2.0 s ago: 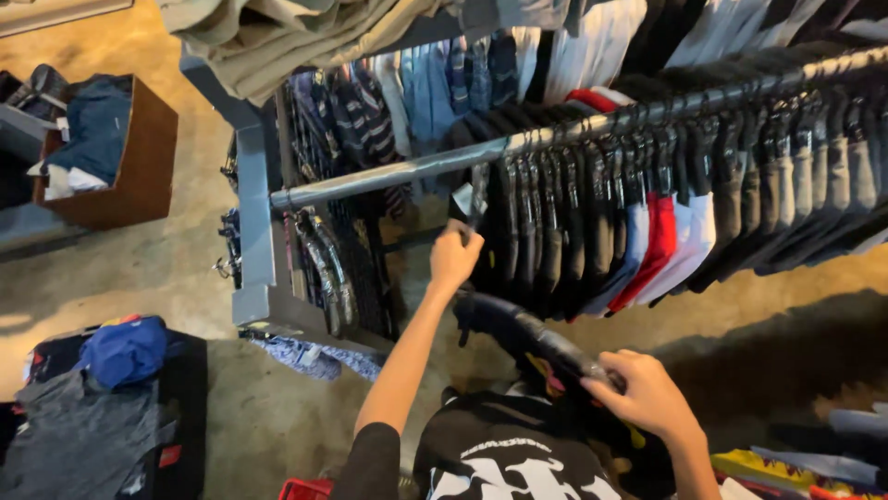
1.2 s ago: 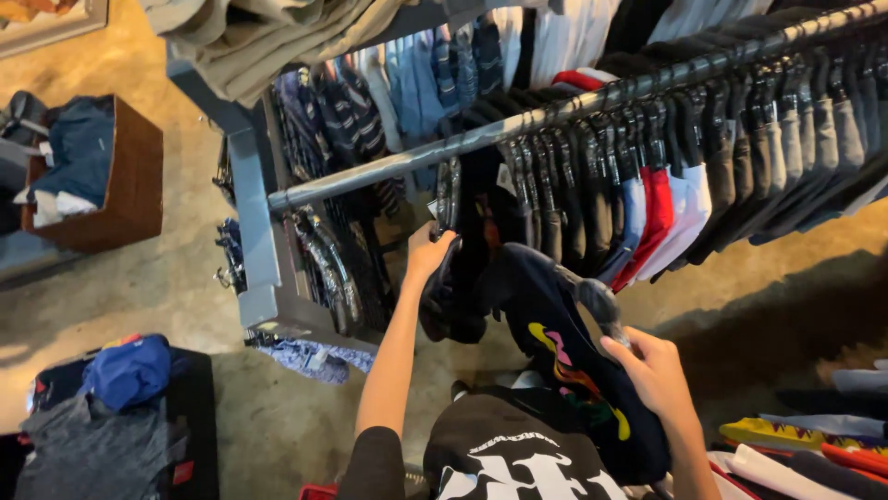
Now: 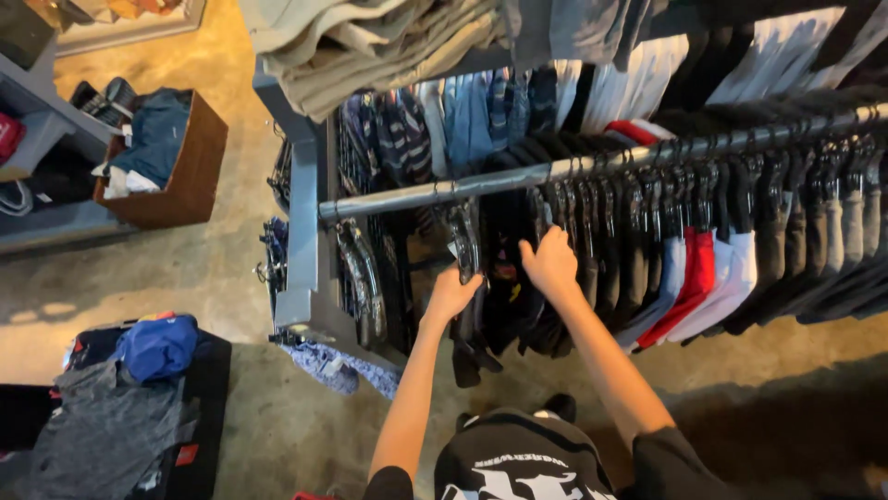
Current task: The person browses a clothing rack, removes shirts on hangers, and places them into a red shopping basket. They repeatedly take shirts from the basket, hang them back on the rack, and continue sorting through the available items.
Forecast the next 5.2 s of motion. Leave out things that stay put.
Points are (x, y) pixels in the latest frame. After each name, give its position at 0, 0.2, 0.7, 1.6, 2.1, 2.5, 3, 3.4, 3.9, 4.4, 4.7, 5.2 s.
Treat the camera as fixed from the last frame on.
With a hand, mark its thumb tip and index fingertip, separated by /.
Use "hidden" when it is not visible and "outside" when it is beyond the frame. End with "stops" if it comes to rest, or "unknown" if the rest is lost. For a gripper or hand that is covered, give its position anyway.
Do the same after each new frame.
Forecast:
navy T-shirt with colorful print: (516, 264) (517, 235) hidden hidden hidden hidden hidden hidden (521, 240) (496, 232) (463, 246) (461, 256)
black printed T-shirt with white tag: (463, 271) (461, 256) (488, 230) (498, 234) (487, 244) (485, 250) (496, 275) (527, 317) (590, 417) (616, 410) (555, 308) (540, 256)
left hand: (478, 272)/(467, 261) (475, 242)/(445, 217) (508, 245)/(504, 230) (515, 286)/(487, 251) (494, 274)/(469, 251) (490, 280)/(466, 259) (511, 306)/(494, 302) (545, 390)/(531, 368) (573, 245)/(535, 223) (525, 236)/(484, 210) (492, 252)/(460, 230) (500, 249)/(456, 206)
right hand: (522, 242)/(548, 239) (495, 250)/(514, 222) (492, 251)/(500, 231) (502, 282)/(520, 261) (542, 279)/(579, 260) (577, 274)/(579, 281) (541, 281)/(552, 278) (555, 324)/(561, 306) (625, 453)/(630, 446) (651, 436)/(651, 431) (557, 301)/(564, 299) (542, 241)/(552, 245)

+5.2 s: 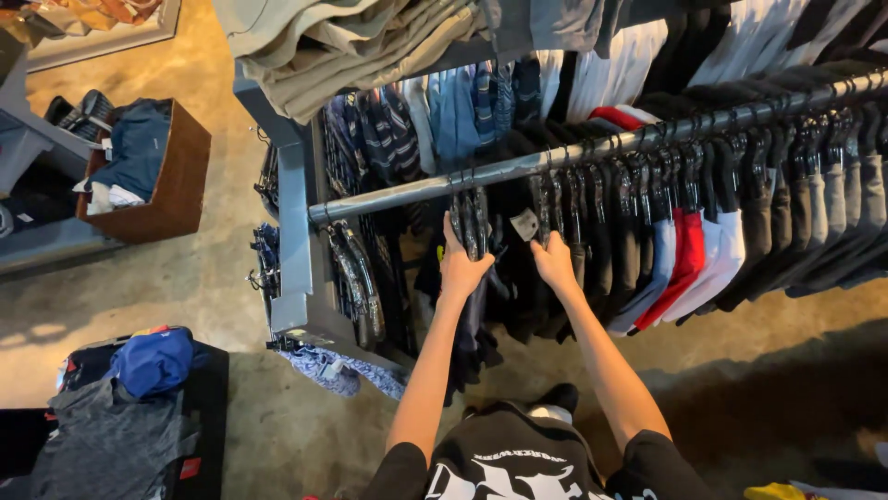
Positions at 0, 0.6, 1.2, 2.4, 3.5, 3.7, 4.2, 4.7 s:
navy T-shirt with colorful print: (450, 264) (487, 235) (504, 252) hidden hidden hidden hidden hidden
black printed T-shirt with white tag: (530, 257) (544, 227) hidden hidden hidden hidden hidden hidden
left hand: (489, 255)/(442, 213) (521, 233)/(500, 204) (616, 338)/(612, 305) outside outside outside outside outside
right hand: (531, 242)/(542, 246) (513, 251)/(535, 225) (608, 349)/(614, 328) outside outside outside outside outside

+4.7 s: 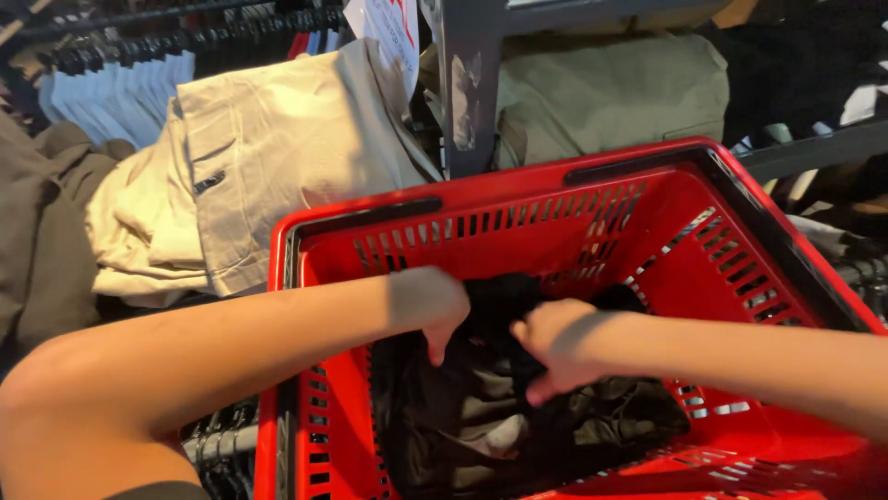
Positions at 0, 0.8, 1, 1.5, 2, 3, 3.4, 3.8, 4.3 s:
black T-shirt with gray print: (493, 368) (494, 371) (521, 351) (657, 382) outside outside outside outside outside
left hand: (436, 354)/(442, 325) (469, 331)/(473, 317) (510, 255)/(503, 249) (544, 340)/(501, 307) outside outside outside outside outside
right hand: (537, 396)/(530, 336) (528, 381)/(538, 316) (536, 320)/(544, 278) (709, 229)/(712, 220) outside outside outside outside outside

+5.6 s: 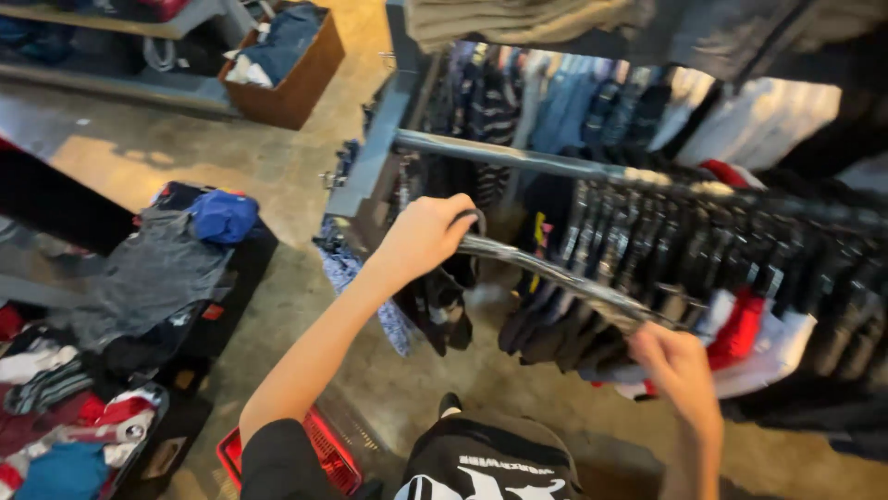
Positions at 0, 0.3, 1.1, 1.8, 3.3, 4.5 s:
black T-shirt with gray print: (534, 299) (509, 293) (509, 313) (494, 312) (589, 394) (764, 442)
black clothes hanger: (569, 281) (567, 300) (583, 288) (568, 311) (614, 382) (776, 403)
left hand: (470, 216)/(465, 212) (591, 278)/(571, 273) (581, 302)/(572, 261) (505, 272)/(477, 242) (551, 362)/(533, 331) (699, 330)/(736, 329)
right hand: (640, 334)/(642, 355) (576, 327)/(579, 332) (573, 320)/(571, 323) (628, 383)/(626, 370) (647, 424)/(676, 419) (761, 399)/(763, 340)

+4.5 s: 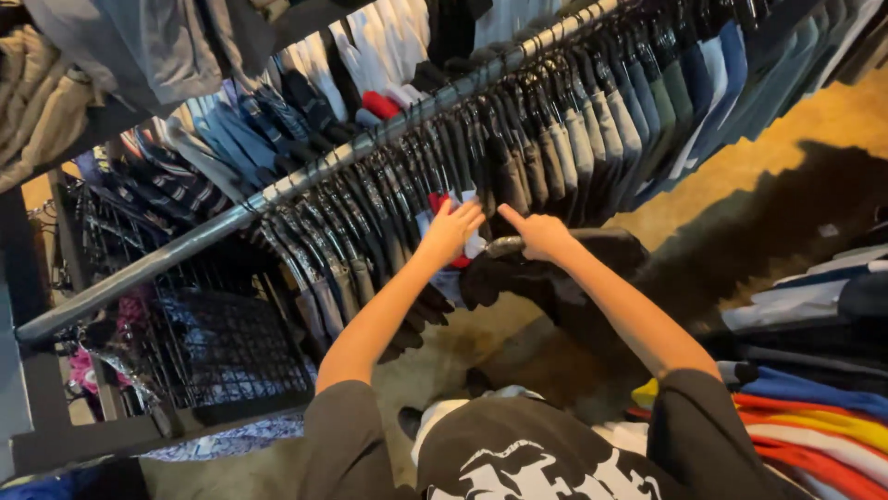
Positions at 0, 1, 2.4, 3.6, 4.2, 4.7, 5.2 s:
black T-shirt with gray print: (555, 278) (536, 266) (447, 345) (503, 311) (475, 339) (450, 336) (489, 332)
black clothes hanger: (541, 244) (545, 229) (458, 291) (497, 270) (458, 302) (442, 331) (472, 279)
left hand: (465, 235)/(482, 215) (431, 249)/(451, 229) (381, 319)/(382, 284) (349, 318)/(349, 279) (353, 321)/(348, 279) (366, 320)/(367, 285) (346, 329)/(341, 285)
right hand: (533, 249)/(501, 209) (527, 228)/(512, 200) (433, 305)/(396, 276) (482, 267)/(461, 242) (434, 309)/(393, 279) (420, 336)/(370, 315) (462, 277)/(439, 241)

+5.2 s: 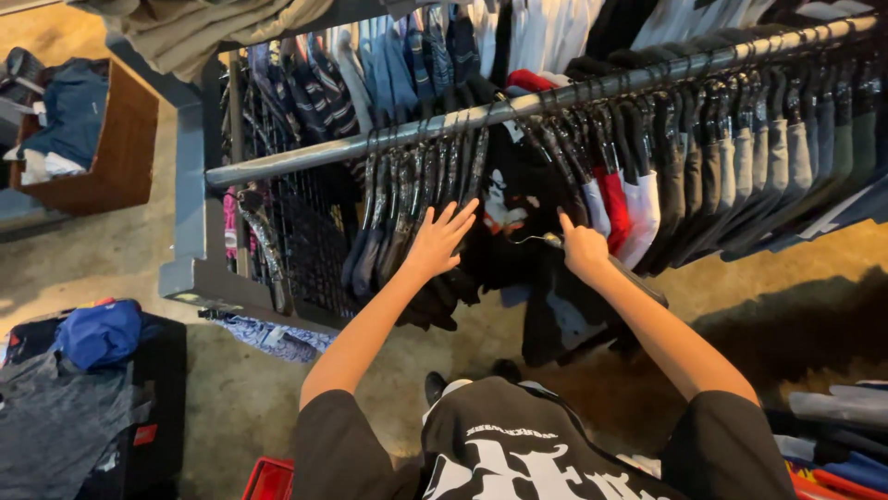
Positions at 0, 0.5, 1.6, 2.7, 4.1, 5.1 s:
navy T-shirt with colorful print: (361, 236) (361, 236) (361, 236) (361, 236) (361, 236) (404, 181)
black T-shirt with gray print: (583, 308) (598, 305) (590, 300) (541, 346) (493, 208) hidden
black clothes hanger: (583, 253) (557, 277) (597, 253) (542, 295) (489, 132) hidden
left hand: (457, 259)/(470, 216) (457, 265)/(475, 235) (434, 263)/(446, 240) (526, 258)/(515, 238) (476, 180)/(483, 155) (433, 165)/(424, 136)
right hand: (572, 248)/(563, 208) (540, 278)/(504, 237) (584, 244)/(566, 210) (537, 309)/(547, 299) (481, 143)/(494, 152) (402, 173)/(420, 143)

